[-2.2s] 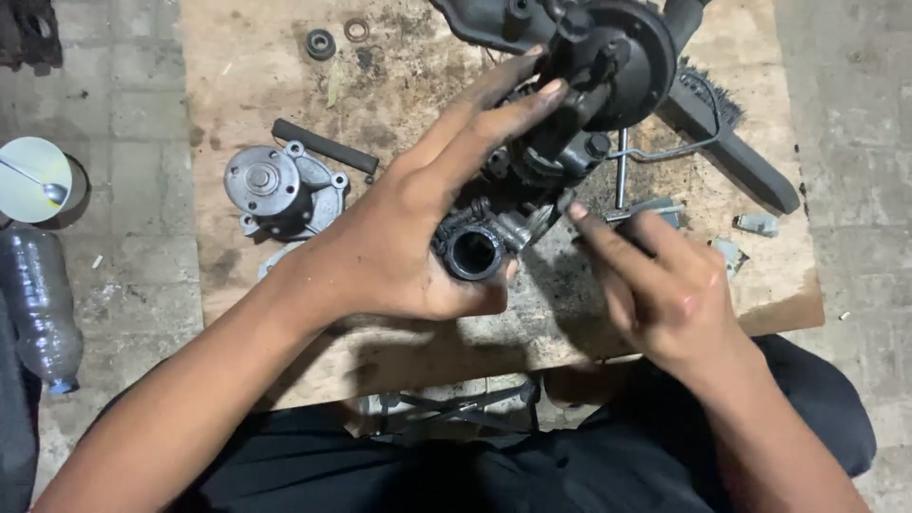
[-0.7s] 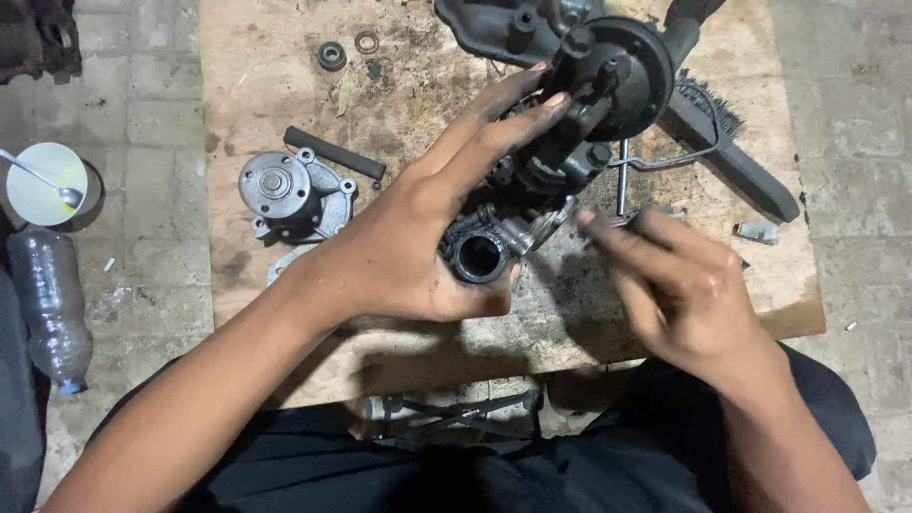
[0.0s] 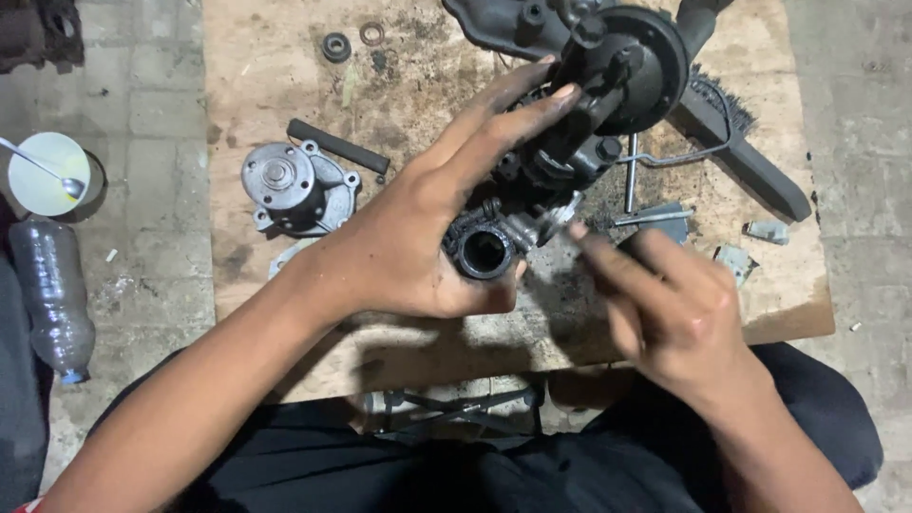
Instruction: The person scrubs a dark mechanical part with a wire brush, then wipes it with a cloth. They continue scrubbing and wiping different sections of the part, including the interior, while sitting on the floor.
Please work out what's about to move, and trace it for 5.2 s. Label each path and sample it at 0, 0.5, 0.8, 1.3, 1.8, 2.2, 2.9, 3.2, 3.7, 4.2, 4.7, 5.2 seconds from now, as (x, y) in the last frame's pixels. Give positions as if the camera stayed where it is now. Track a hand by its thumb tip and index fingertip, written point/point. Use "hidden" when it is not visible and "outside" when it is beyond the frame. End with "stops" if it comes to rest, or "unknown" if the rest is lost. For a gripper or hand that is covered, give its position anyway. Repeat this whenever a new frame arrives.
flat metal scraper blade: (571, 228) (554, 242) (561, 240) (566, 243) (565, 250) (554, 273) (545, 242) (533, 249) (532, 256) (534, 245) (531, 239) (526, 229)
left hand: (508, 279)/(557, 99) (508, 288)/(562, 98) (510, 285)/(559, 99) (506, 285)/(565, 100) (508, 279)/(563, 100) (511, 281)/(558, 103) (508, 280)/(564, 103) (502, 287)/(560, 104) (502, 291)/(563, 102) (497, 273)/(564, 98) (501, 282)/(561, 102) (488, 275)/(566, 103)
right hand: (614, 274)/(582, 227) (595, 286)/(563, 246) (600, 280)/(571, 240) (599, 278)/(578, 241) (599, 284)/(578, 247) (587, 306)/(560, 274) (585, 298)/(562, 248) (578, 294)/(556, 267) (577, 290)/(548, 270) (585, 290)/(551, 259) (584, 288)/(549, 256) (581, 260)/(540, 235)

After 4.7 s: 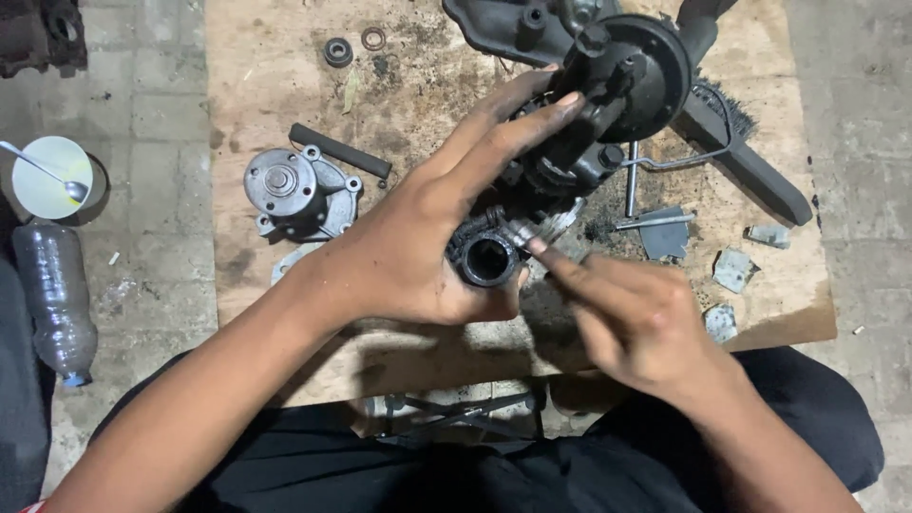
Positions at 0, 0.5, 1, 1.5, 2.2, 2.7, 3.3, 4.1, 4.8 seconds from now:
flat metal scraper blade: (530, 241) (524, 231) (538, 222) (527, 244) (545, 238) (534, 245) (543, 221) (534, 230) (539, 222)
left hand: (500, 283)/(558, 105) (486, 277)/(562, 105) (505, 278)/(560, 110) (503, 286)/(564, 106) (499, 279)/(557, 105) (499, 274)/(554, 107) (520, 272)/(558, 107) (508, 296)/(564, 100) (516, 286)/(563, 102)
right hand: (583, 290)/(547, 257) (580, 261)/(539, 237) (598, 278)/(547, 226) (580, 306)/(540, 257) (594, 286)/(567, 251) (588, 302)/(555, 264) (587, 273)/(559, 242) (581, 258)/(550, 245) (574, 273)/(550, 230)

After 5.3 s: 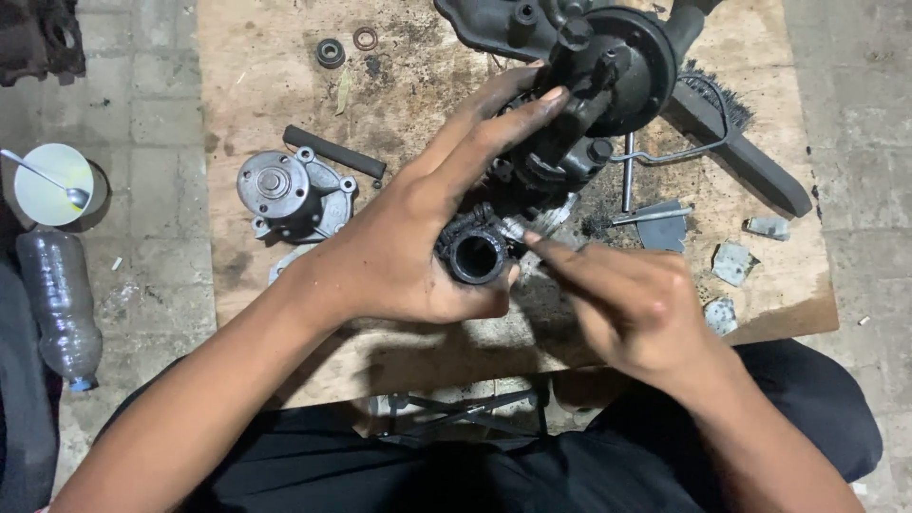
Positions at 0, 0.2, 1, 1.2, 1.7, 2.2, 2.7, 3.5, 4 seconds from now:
flat metal scraper blade: (526, 234) (524, 243) (529, 259) (543, 296) (528, 264) (529, 283) (531, 303) (527, 283) (529, 285)
left hand: (504, 296)/(546, 101) (503, 292)/(548, 98) (515, 291)/(547, 102) (527, 293)/(542, 105) (517, 294)/(542, 108) (542, 285)/(550, 114) (541, 298)/(543, 114) (522, 283)/(547, 112) (535, 283)/(551, 113)
right hand: (572, 273)/(541, 249) (575, 293)/(544, 255) (577, 299)/(545, 266) (571, 322)/(545, 296) (578, 307)/(538, 268) (554, 302)/(543, 293) (544, 320)/(537, 310) (556, 306)/(536, 285) (567, 315)/(541, 287)

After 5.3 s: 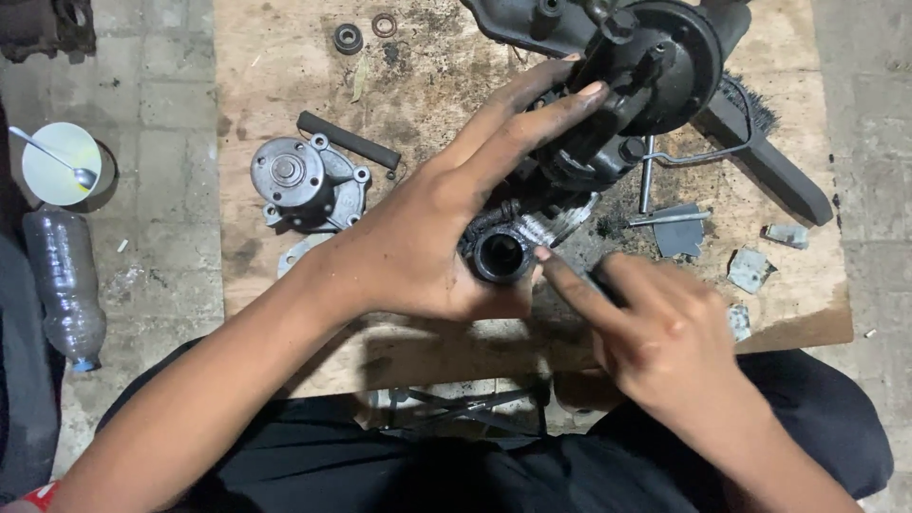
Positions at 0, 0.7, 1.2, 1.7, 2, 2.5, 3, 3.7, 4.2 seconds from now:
dark metal engine part with pipe opening and round housing: (583, 148) (584, 149) (587, 153) (585, 154) (581, 152) (595, 155) (597, 155) (594, 147) (602, 145)
flat metal scraper blade: (539, 251) (544, 254) (546, 273) (549, 244) (590, 230) (577, 245) (583, 244) (580, 312) (592, 311)
left hand: (518, 283)/(583, 100) (522, 274)/(582, 100) (549, 277)/(586, 106) (516, 278)/(584, 107) (557, 292)/(586, 106) (540, 285)/(601, 110) (522, 283)/(598, 105) (540, 286)/(591, 99) (534, 284)/(603, 105)
right hand: (593, 288)/(550, 249) (608, 304)/(560, 254) (615, 322)/(568, 273) (629, 291)/(571, 245) (659, 280)/(613, 229) (606, 273)/(589, 240) (602, 267)/(587, 240) (589, 292)/(622, 287) (701, 228)/(737, 153)

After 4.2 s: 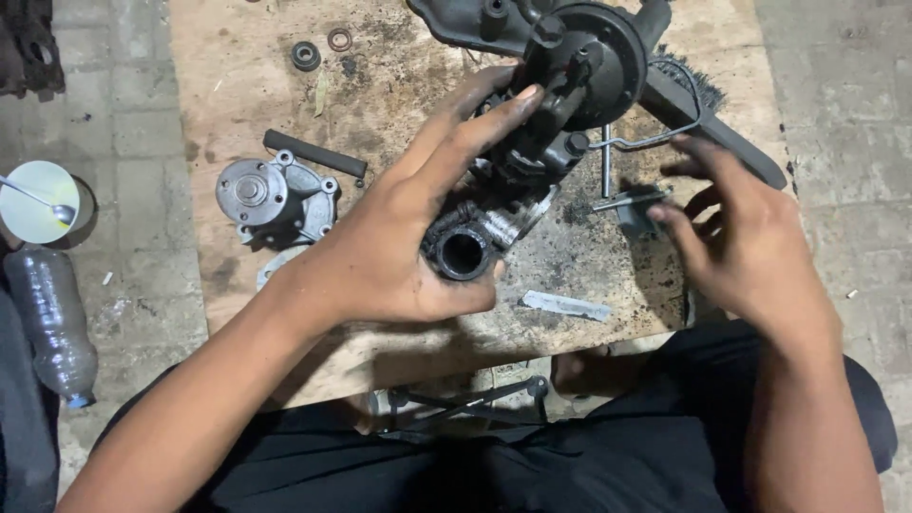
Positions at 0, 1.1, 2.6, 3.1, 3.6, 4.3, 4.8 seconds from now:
dark metal engine part with pipe opening and round housing: (534, 143) (498, 124) (507, 135) stops
dirty white cloth: hidden hidden hidden hidden (751, 302) (588, 496) (708, 295)
left hand: (493, 283)/(526, 104) (493, 253)/(479, 77) (349, 150)/(388, 29) (302, 129)/outside outside outside (486, 350)/(454, 263)
right hand: (657, 213)/(681, 137) (603, 119)/(608, 112) unknown

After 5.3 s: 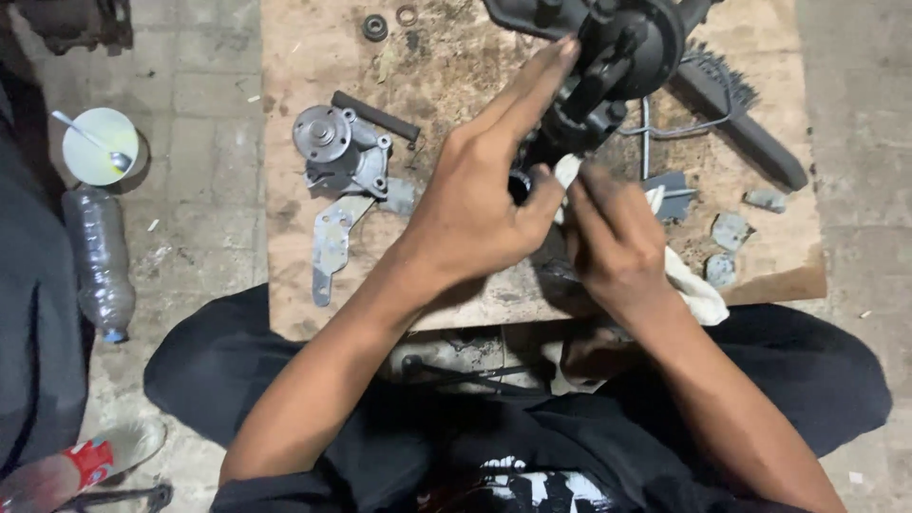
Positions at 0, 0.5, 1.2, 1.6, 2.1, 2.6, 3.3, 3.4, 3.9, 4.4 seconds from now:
dirty white cloth: (670, 256) (632, 210) (672, 264) (679, 274) (667, 274) (681, 275) (692, 275) (677, 273) (698, 279) (674, 272)
left hand: (532, 185)/(567, 48) (530, 188)/(562, 53) (544, 190)/(568, 60) (547, 187)/(568, 58) (539, 187)/(568, 62) (547, 188)/(573, 59) (551, 186)/(581, 56) (549, 190)/(580, 59) (547, 187)/(578, 61) (549, 190)/(577, 67)
right hand: (571, 206)/(572, 184) (606, 224)/(614, 197) (565, 234)/(582, 201) (573, 198)/(583, 171) (546, 238)/(551, 214) (577, 208)/(571, 200) (596, 197)/(588, 177) (574, 222)/(568, 212) (589, 202)/(585, 192) (570, 247)/(558, 207)

